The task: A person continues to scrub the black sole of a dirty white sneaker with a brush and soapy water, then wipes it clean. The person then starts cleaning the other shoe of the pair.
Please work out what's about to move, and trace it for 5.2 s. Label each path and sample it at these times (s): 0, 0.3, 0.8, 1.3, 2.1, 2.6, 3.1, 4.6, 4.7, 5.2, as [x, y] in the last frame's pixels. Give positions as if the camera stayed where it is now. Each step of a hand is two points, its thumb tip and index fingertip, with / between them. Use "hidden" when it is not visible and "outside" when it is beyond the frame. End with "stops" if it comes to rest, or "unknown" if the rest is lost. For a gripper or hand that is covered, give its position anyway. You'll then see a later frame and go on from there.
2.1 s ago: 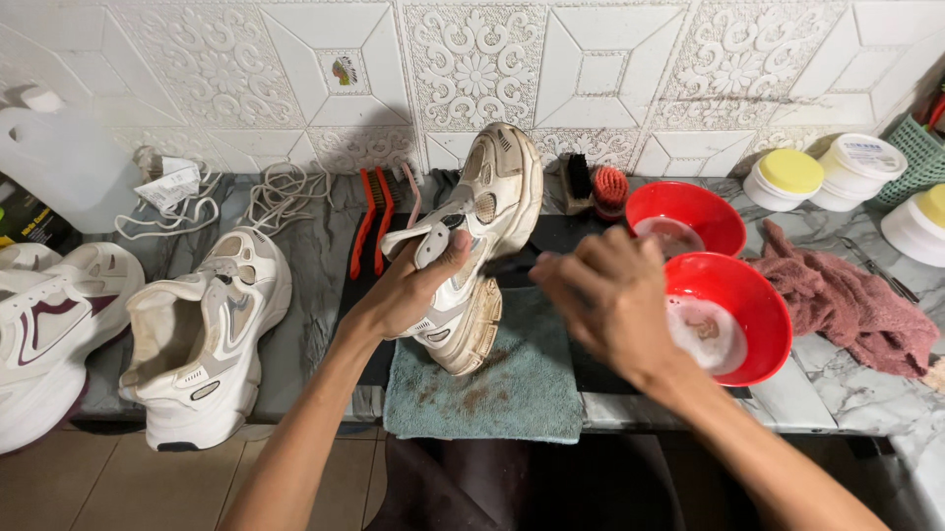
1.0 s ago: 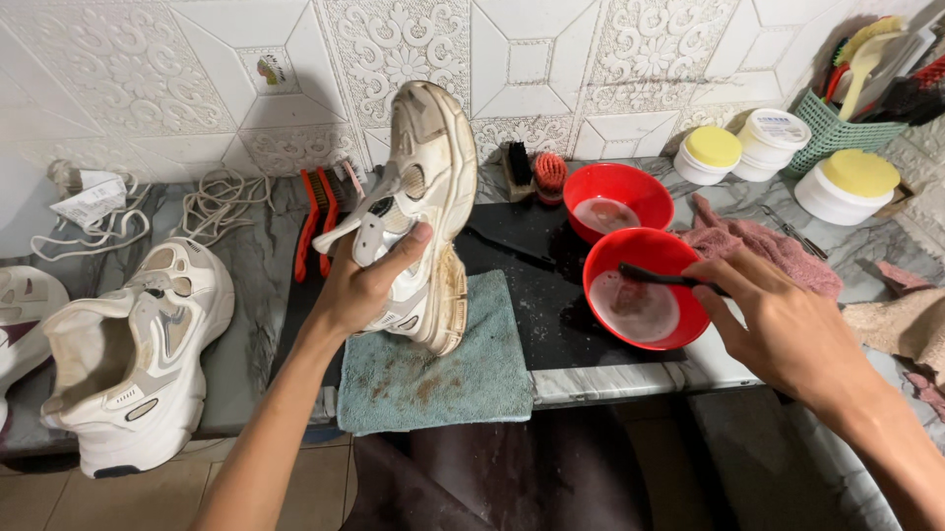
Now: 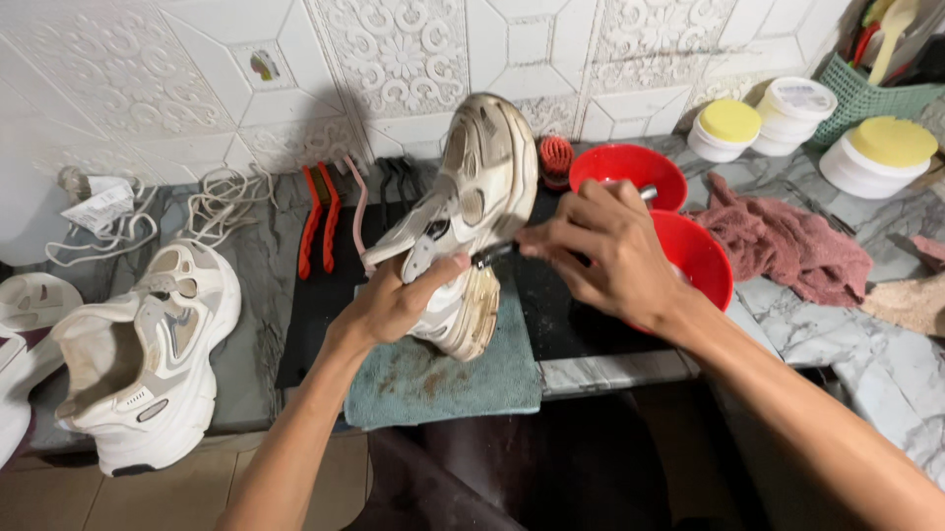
dirty white sneaker: [465, 226] [464, 227] [480, 232] [461, 227] [458, 221] [465, 227] [453, 224] [437, 221] [429, 220] [460, 229]
thin black scrubbing brush: [524, 242] [520, 248] [700, 253] [665, 245] [497, 304] [493, 311] [484, 304] [503, 266] [497, 297] [533, 315]
left hand: [460, 264]/[476, 228] [456, 264]/[477, 232] [485, 266]/[494, 219] [472, 260]/[472, 206] [461, 262]/[470, 235] [469, 267]/[462, 281] [456, 266]/[469, 235] [451, 260]/[445, 224] [449, 254]/[440, 219] [459, 261]/[467, 223]
right hand: [527, 276]/[530, 276] [525, 273]/[526, 273] [720, 283]/[699, 259] [696, 272]/[686, 256] [500, 311]/[510, 304] [500, 318]/[509, 313] [489, 308]/[507, 307] [525, 306]/[511, 292] [519, 330]/[504, 319] [549, 360]/[539, 340]

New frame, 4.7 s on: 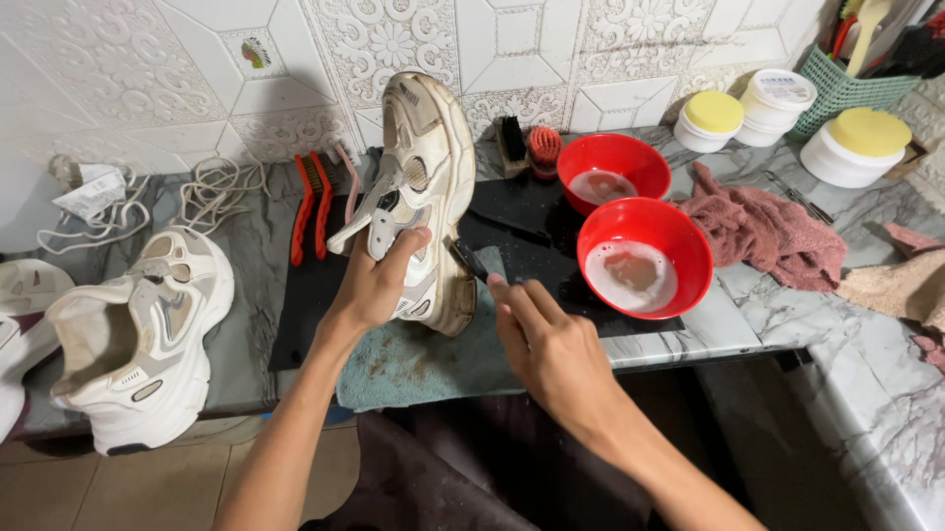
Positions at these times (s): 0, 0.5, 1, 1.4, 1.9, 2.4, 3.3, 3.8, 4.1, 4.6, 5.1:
dirty white sneaker: [419, 204] [449, 211] [413, 215] [418, 200] [420, 218] [415, 192] [429, 207] [425, 216] [412, 219] stops
thin black scrubbing brush: [484, 277] [519, 295] [531, 304] [482, 192] [485, 183] [668, 231] [489, 233] [470, 205] [462, 221] [482, 184] [573, 225]
left hand: [438, 236]/[430, 203] [448, 242]/[456, 206] [427, 253]/[427, 212] [421, 239]/[426, 211] [413, 252]/[419, 232] [421, 220]/[380, 235] [427, 232]/[434, 231] [420, 246]/[427, 237] [404, 246]/[410, 228] [402, 251]/[404, 229] [400, 252]/[400, 239]
right hand: [506, 308]/[492, 298] [534, 337]/[525, 318] [547, 329]/[529, 307] [480, 213]/[483, 212] [484, 205]/[488, 208] [673, 249]/[669, 235] [498, 255]/[488, 253] [478, 233]/[467, 231] [480, 240]/[468, 239] [497, 214]/[493, 221] [582, 256]/[572, 229]

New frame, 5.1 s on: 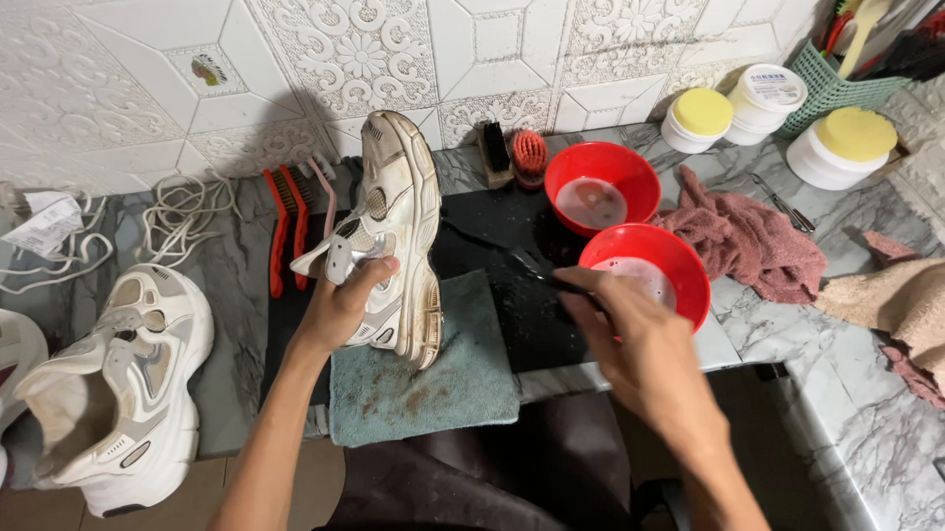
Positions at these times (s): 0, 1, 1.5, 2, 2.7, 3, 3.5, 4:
dirty white sneaker: [390, 239] [407, 240] [404, 241] [402, 241] [391, 241] [393, 247] [398, 242] [430, 245]
thin black scrubbing brush: [561, 285] [674, 315] [484, 271] [457, 253] [455, 266] [468, 302] [653, 301] [484, 283]
left hand: [384, 280]/[382, 265] [410, 271]/[375, 295] [397, 278]/[401, 254] [401, 276]/[405, 263] [390, 281]/[393, 260] [401, 284]/[405, 257] [409, 273]/[399, 283] [436, 273]/[436, 274]
right hand: [570, 316]/[560, 289] [688, 333]/[682, 314] [503, 308]/[490, 287] [469, 282]/[462, 277] [461, 296]/[457, 288] [474, 325]/[477, 315] [668, 325]/[645, 290] [507, 309]/[481, 303]

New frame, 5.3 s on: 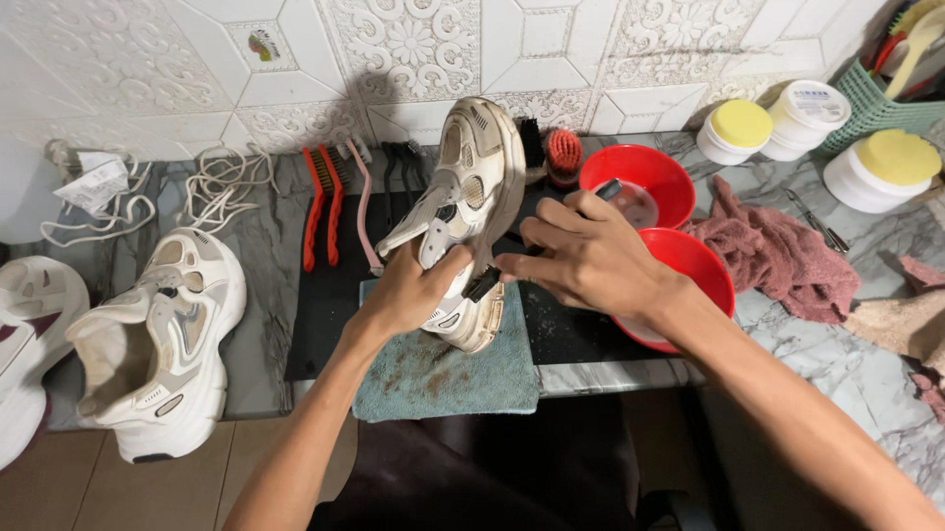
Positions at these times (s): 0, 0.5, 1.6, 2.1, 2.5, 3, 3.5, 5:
thin black scrubbing brush: [508, 267] [508, 256] [680, 247] [669, 262] [503, 320] [503, 318] [500, 329] [624, 163]
left hand: [464, 266]/[470, 263] [457, 272]/[464, 280] [462, 252]/[461, 200] [466, 255]/[468, 211] [463, 264]/[460, 288] [477, 256]/[477, 285] [476, 254]/[463, 288] [443, 267]/[448, 238]
right hand: [510, 300]/[507, 299] [516, 299]/[508, 293] [684, 266]/[680, 250] [668, 283]/[665, 272] [523, 320]/[523, 320] [516, 320]/[514, 323] [512, 345]/[516, 333] [605, 192]/[609, 180]

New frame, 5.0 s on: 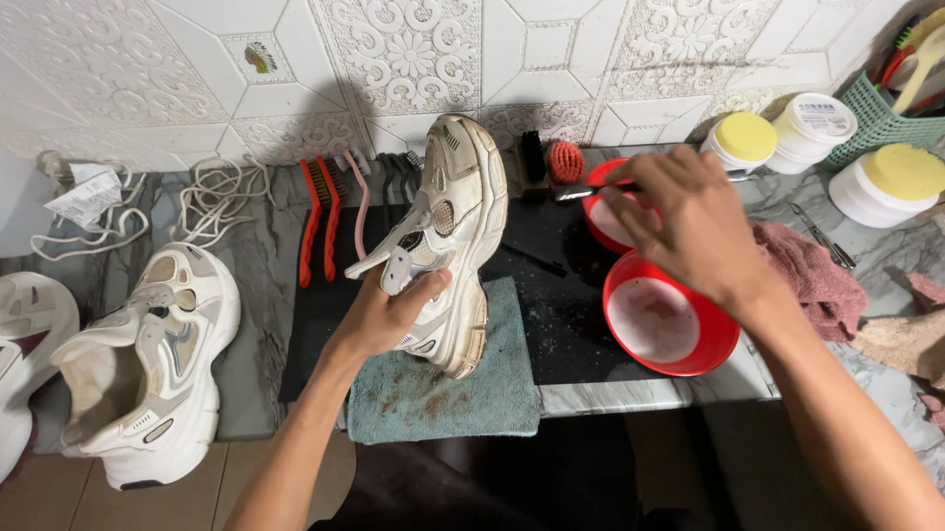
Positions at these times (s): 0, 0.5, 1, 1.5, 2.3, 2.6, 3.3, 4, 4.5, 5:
dirty white sneaker: [446, 246] [466, 253] [454, 246] [469, 249] [467, 246] [462, 248] [455, 248] [476, 248] [471, 246] [409, 246]
thin black scrubbing brush: [628, 186] [659, 208] [723, 322] [672, 276] [531, 294] [517, 315] [522, 291] [511, 317] [511, 306] [551, 268]
left hand: [443, 289]/[447, 259] [464, 284]/[458, 221] [458, 280]/[461, 238] [472, 281]/[474, 232] [468, 282]/[468, 303] [468, 277]/[457, 305] [455, 300]/[465, 306] [471, 283]/[477, 288] [474, 284]/[481, 283] [416, 289]/[414, 272]
right hand: [609, 215]/[612, 203] [679, 219]/[663, 208] [732, 338]/[738, 318] [695, 308]/[673, 277] [540, 336]/[531, 325] [528, 334]/[526, 328] [530, 328]/[526, 318] [521, 347]/[521, 337] [524, 323]/[532, 321] [572, 281]/[563, 265]

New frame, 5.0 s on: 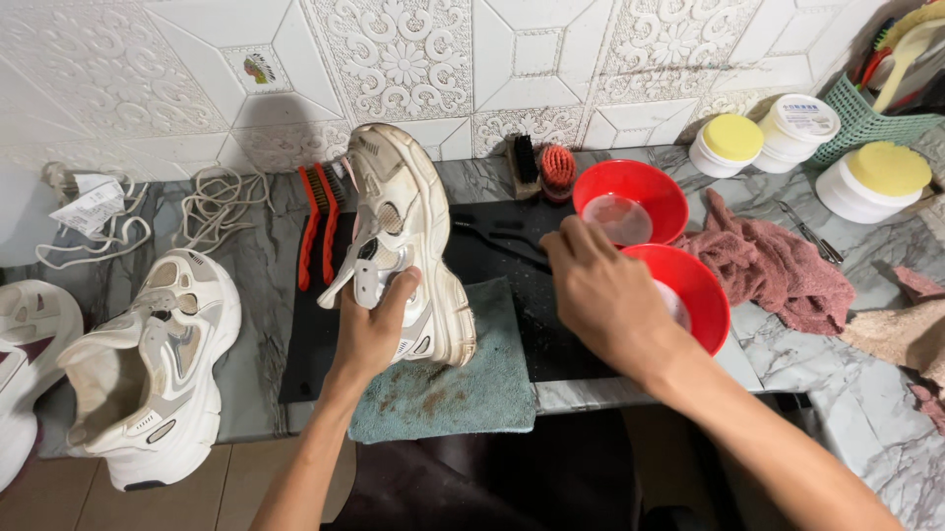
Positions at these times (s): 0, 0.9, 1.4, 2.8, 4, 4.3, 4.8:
dirty white sneaker: [403, 245] [421, 240] [422, 240] [443, 249] [414, 247] [414, 246] [405, 248]
thin black scrubbing brush: [540, 263] [517, 316] [517, 316] hidden hidden hidden hidden
dusty pink cloth: [747, 260] [787, 224] [783, 230] [514, 322] [483, 176] [479, 261] [461, 244]
left hand: [410, 287]/[408, 271] [435, 264]/[433, 254] [431, 271]/[416, 290] [457, 289]/[444, 249] [440, 293]/[436, 255] [429, 296]/[431, 256] [417, 278]/[414, 253]
right hand: [561, 275]/[552, 260] [828, 209]/[835, 216] [824, 167]/[843, 145] [498, 352]/[511, 350] [462, 229]/[459, 190] [461, 292]/[458, 266] [465, 285]/[462, 259]

